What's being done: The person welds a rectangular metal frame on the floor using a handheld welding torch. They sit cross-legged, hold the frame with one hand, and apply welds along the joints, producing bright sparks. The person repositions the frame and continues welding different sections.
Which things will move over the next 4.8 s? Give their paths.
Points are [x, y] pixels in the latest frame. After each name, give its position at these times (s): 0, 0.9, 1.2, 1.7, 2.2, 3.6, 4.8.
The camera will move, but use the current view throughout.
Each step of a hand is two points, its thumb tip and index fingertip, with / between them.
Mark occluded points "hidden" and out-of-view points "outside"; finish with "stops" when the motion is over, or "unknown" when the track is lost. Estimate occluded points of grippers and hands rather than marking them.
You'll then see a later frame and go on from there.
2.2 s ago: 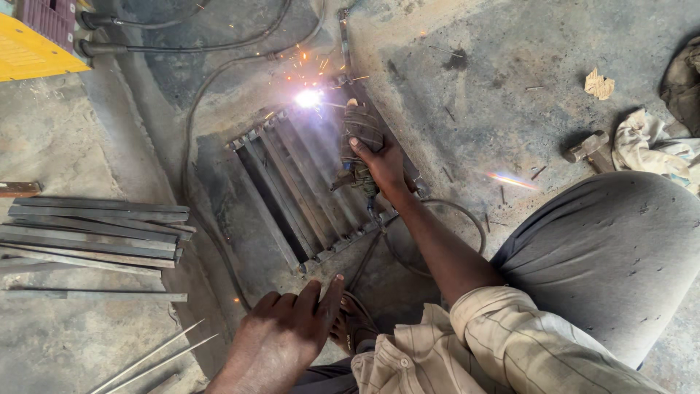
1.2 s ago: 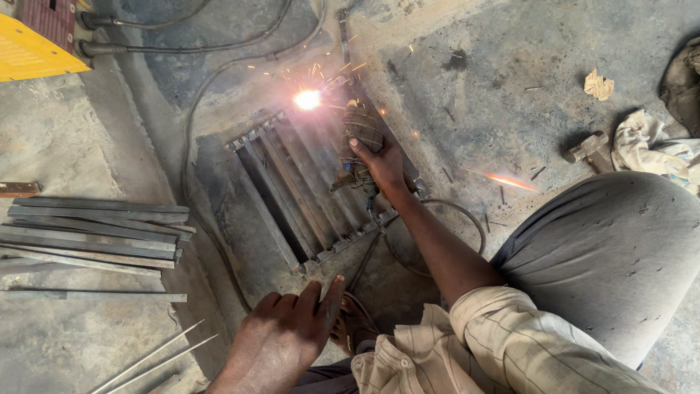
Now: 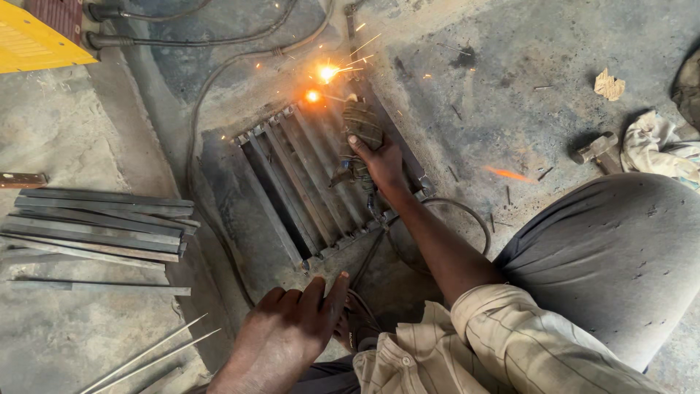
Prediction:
cloth-wrapped welding torch: [362, 129] [353, 138] [351, 139] [350, 138] [349, 139] [350, 135] [334, 148]
right hand: [352, 140]/[357, 131] [343, 148]/[349, 138] [342, 149]/[354, 141] [342, 148]/[344, 138] [339, 150]/[350, 141] [340, 145]/[345, 137] [323, 158]/[325, 141]

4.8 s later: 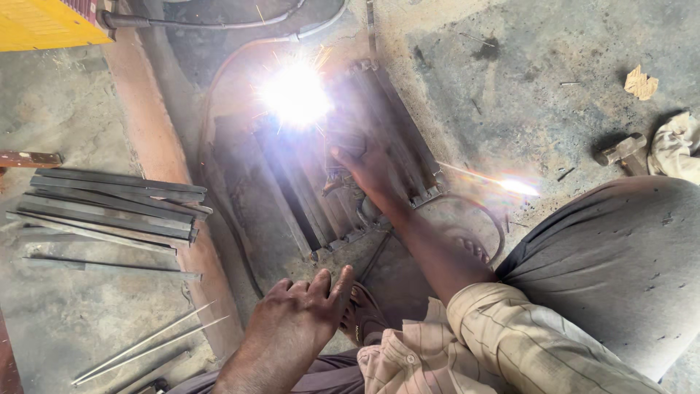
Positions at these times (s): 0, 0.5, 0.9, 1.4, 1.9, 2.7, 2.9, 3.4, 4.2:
cloth-wrapped welding torch: [346, 140] [345, 141] [343, 141] [346, 142] [343, 143] [334, 143] stops
left hand: [308, 315]/[342, 266] [310, 317]/[343, 271] [312, 320]/[343, 274] [315, 315]/[347, 268] [318, 314]/[346, 271] [333, 325]/[338, 273] [325, 309]/[343, 267] stops

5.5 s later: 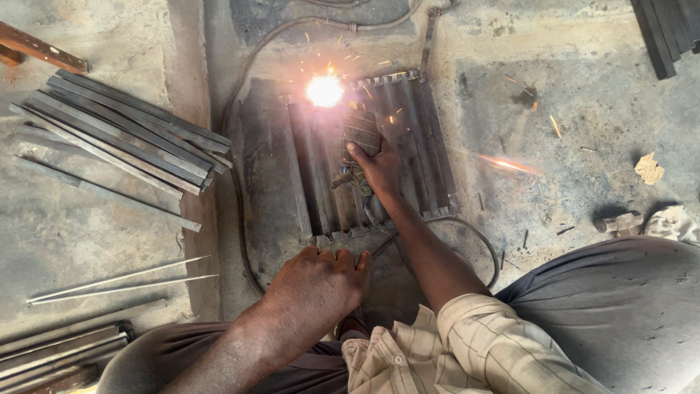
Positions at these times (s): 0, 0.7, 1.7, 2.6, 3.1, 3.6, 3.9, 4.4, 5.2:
cloth-wrapped welding torch: [362, 136] [350, 135] [346, 138] [346, 137] [345, 137] [345, 139] [344, 139] [347, 138] [452, 69]
left hand: [330, 296]/[363, 260] [334, 293]/[361, 258] [336, 294]/[366, 258] [338, 295]/[367, 256] [336, 293]/[365, 258] [333, 294]/[364, 259] [332, 297]/[364, 261] [340, 291]/[361, 260] [263, 250]/[289, 221]
right hand: [350, 145]/[359, 132] [341, 147]/[352, 140] [336, 148]/[345, 136] [336, 148]/[344, 139] [334, 148]/[341, 137] [335, 149]/[337, 139] [333, 149]/[340, 139] [339, 153]/[352, 145] [450, 111]/[462, 44]

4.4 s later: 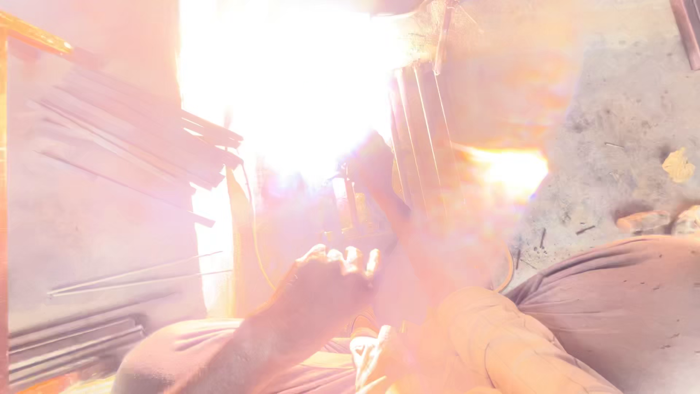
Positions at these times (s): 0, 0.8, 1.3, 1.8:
cloth-wrapped welding torch: [353, 136] [461, 65] [520, 99] hidden
left hand: [347, 289]/[369, 259] [271, 248]/[297, 219] [283, 282]/[293, 251] [417, 204]/[422, 195]
right hand: [346, 150]/[358, 142] [459, 108]/[472, 39] [523, 148]/[527, 67] unknown

